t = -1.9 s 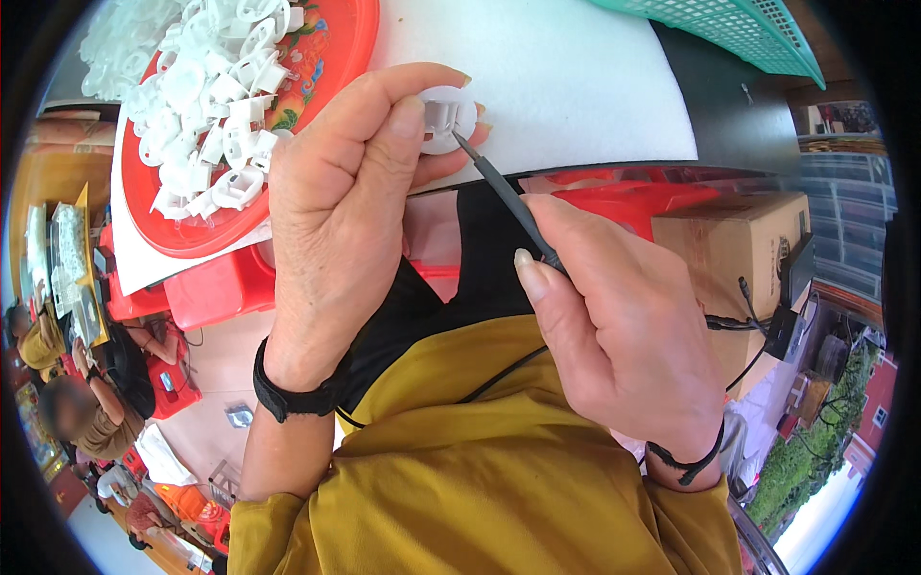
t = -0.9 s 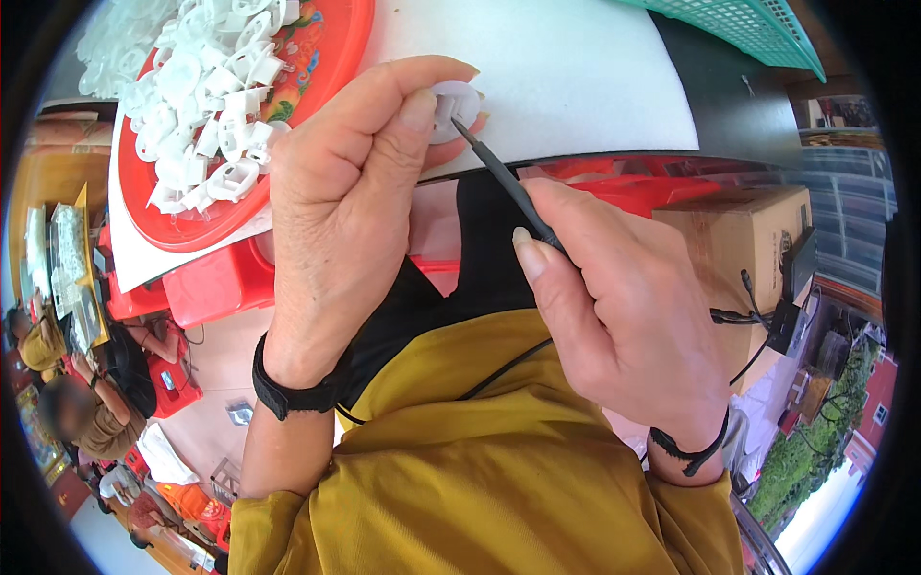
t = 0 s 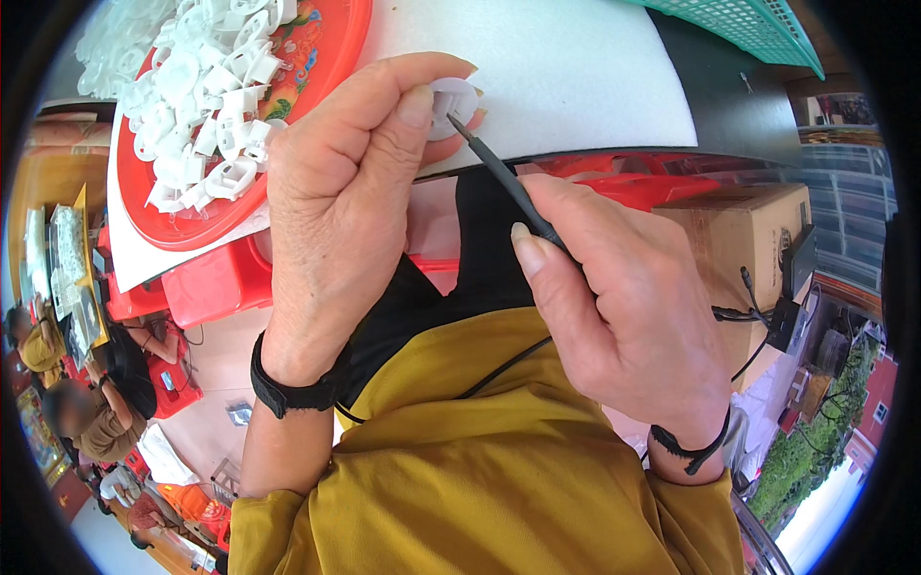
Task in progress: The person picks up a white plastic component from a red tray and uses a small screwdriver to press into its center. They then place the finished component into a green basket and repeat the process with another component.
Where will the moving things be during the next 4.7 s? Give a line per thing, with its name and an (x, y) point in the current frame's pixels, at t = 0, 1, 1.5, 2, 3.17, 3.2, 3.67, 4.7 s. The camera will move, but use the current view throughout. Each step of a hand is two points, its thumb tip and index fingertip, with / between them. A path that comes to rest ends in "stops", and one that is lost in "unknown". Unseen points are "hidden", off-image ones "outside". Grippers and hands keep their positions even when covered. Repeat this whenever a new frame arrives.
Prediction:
small black screwdriver: (522, 201) (501, 185) (511, 196) (531, 190) hidden hidden (242, 79) (517, 21)
round white plastic component: (449, 108) (441, 109) (417, 105) (427, 97) hidden hidden hidden hidden
round white plastic component: hidden hidden hidden hidden (223, 144) (223, 144) (223, 144) (410, 65)
left hand: (430, 91)/(459, 68) (415, 88)/(452, 69) (384, 81)/(425, 62) (391, 80)/(432, 50) (438, 116)/(466, 81) (442, 118)/(469, 84) (465, 131)/(480, 99) (423, 103)/(436, 42)
right hand: (535, 247)/(525, 188) (526, 236)/(503, 185) (536, 252)/(521, 209) (545, 242)/(532, 205) unknown

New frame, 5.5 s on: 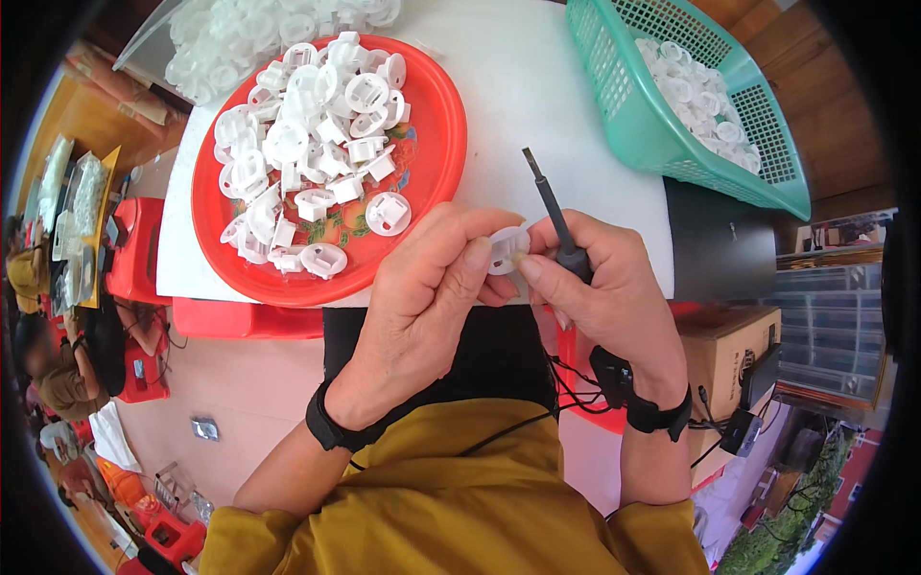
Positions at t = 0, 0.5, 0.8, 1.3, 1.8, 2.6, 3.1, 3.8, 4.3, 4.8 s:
small black screwdriver: (563, 234) (565, 238) (561, 238) (560, 242) (552, 257) (555, 259) stops
right hand: (527, 259)/(527, 262) (526, 264)/(526, 266) (524, 264)/(526, 268) (527, 261)/(529, 263) (522, 267)/(526, 260) (523, 275)/(526, 264) stops

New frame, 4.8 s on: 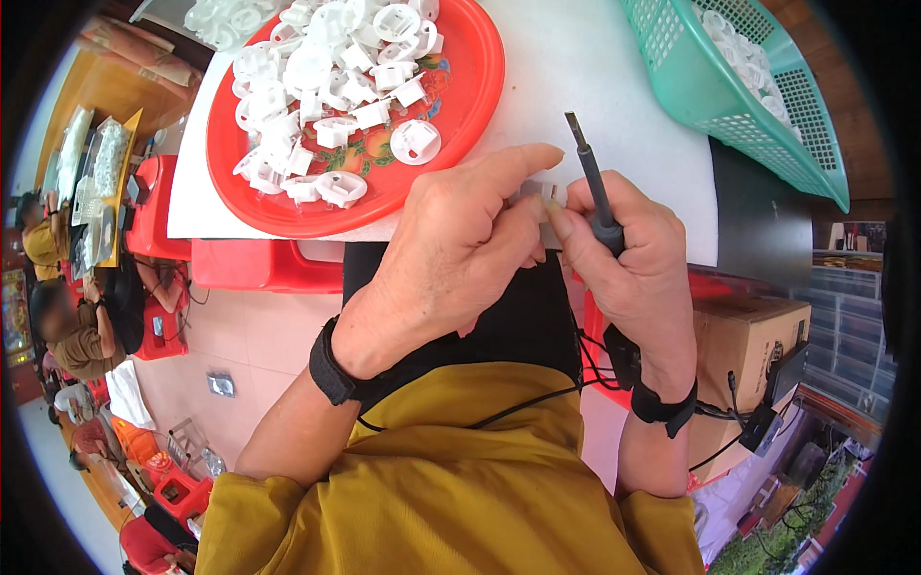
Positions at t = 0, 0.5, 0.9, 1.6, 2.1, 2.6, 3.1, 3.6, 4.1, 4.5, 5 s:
small black screwdriver: (602, 206) (595, 209) (585, 212) (586, 210) (613, 198) (624, 192) (613, 199) (624, 190) (612, 182) (604, 178) (624, 283)
left hand: (526, 199)/(553, 159) (525, 194)/(552, 164) (525, 191)/(557, 168) (518, 208)/(543, 182) (513, 188)/(554, 168) (521, 196)/(555, 170) (534, 197)/(558, 183) (528, 178)/(564, 160) (532, 183)/(560, 155) (534, 182)/(557, 153) (533, 170)/(555, 155)
right hand: (563, 221)/(569, 212) (560, 224)/(569, 217) (559, 224)/(565, 212) (559, 226)/(564, 215) (565, 216)/(568, 215) (570, 208)/(577, 210) (567, 214)/(572, 212) (570, 208)/(576, 210) (564, 203)/(572, 203) (565, 200)/(575, 193) (621, 309)/(620, 277)

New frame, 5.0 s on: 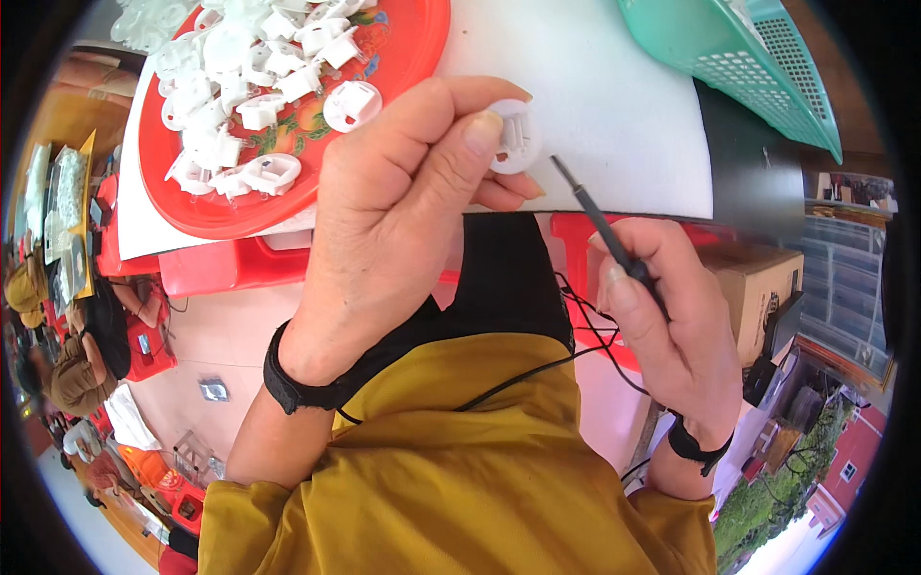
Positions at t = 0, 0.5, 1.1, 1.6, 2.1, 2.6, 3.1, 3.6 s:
small black screwdriver: (614, 244) (596, 244) (588, 243) (572, 240) (565, 225) (574, 245) (586, 257) (578, 254)
left hand: (491, 119)/(519, 101) (494, 123)/(523, 103) (493, 127)/(522, 105) (493, 128)/(520, 106) (496, 123)/(521, 108) (498, 128)/(523, 112) (473, 126)/(516, 102) (483, 129)/(517, 99)
right hand: (614, 275)/(609, 238) (594, 269)/(592, 237) (586, 267)/(584, 228) (575, 270)/(569, 229) (572, 271)/(571, 232) (567, 263)/(537, 237) (579, 283)/(574, 240) (567, 275)/(568, 234)

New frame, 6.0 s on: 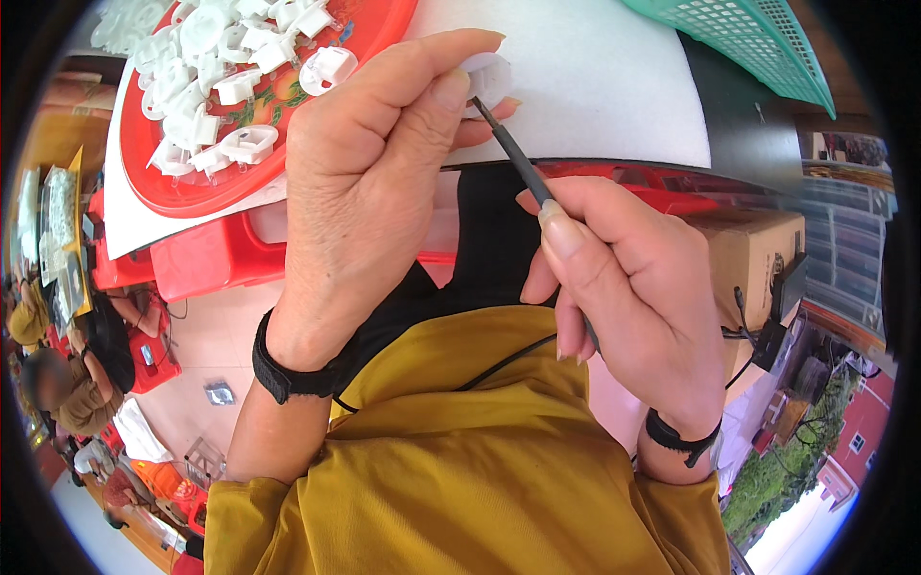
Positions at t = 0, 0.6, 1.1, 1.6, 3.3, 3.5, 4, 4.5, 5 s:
right hand: (557, 223)/(525, 201) (552, 217)/(519, 203) (550, 221)/(520, 202) (550, 208)/(539, 188) (529, 237)/(528, 193) (532, 242)/(531, 198) (529, 232)/(525, 194) (529, 235)/(522, 193) (524, 226)/(514, 191)

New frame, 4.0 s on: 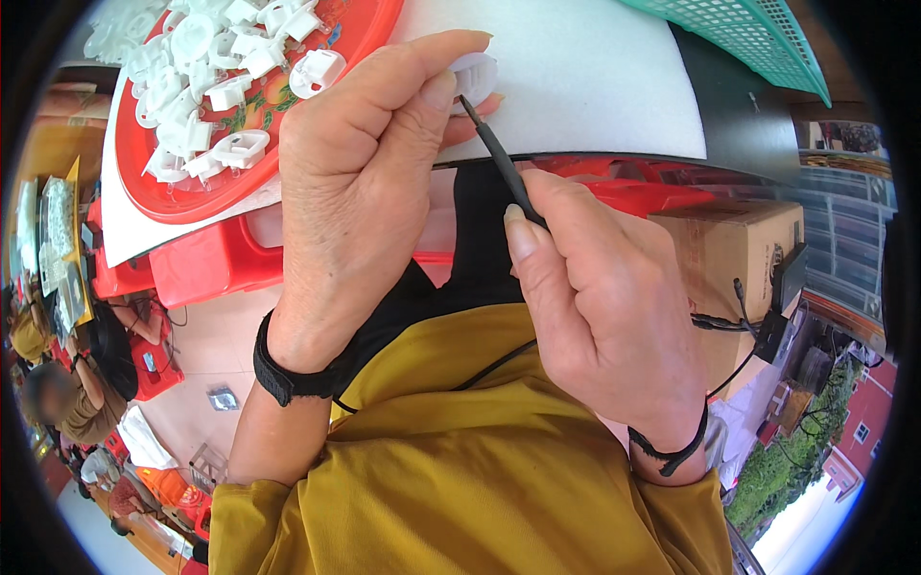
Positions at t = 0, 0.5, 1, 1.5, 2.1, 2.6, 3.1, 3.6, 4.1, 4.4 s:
small black screwdriver: (521, 197) (521, 196) (514, 193) (523, 199) (530, 199) (531, 189) (520, 187) (510, 195) (538, 170) (554, 179)
right hand: (518, 228)/(513, 189) (518, 231)/(510, 188) (512, 222)/(502, 186) (527, 231)/(506, 205) (542, 238)/(515, 204) (539, 224)/(511, 192) (528, 218)/(499, 195) (515, 221)/(502, 201) (543, 201)/(543, 173) (565, 208)/(568, 177)

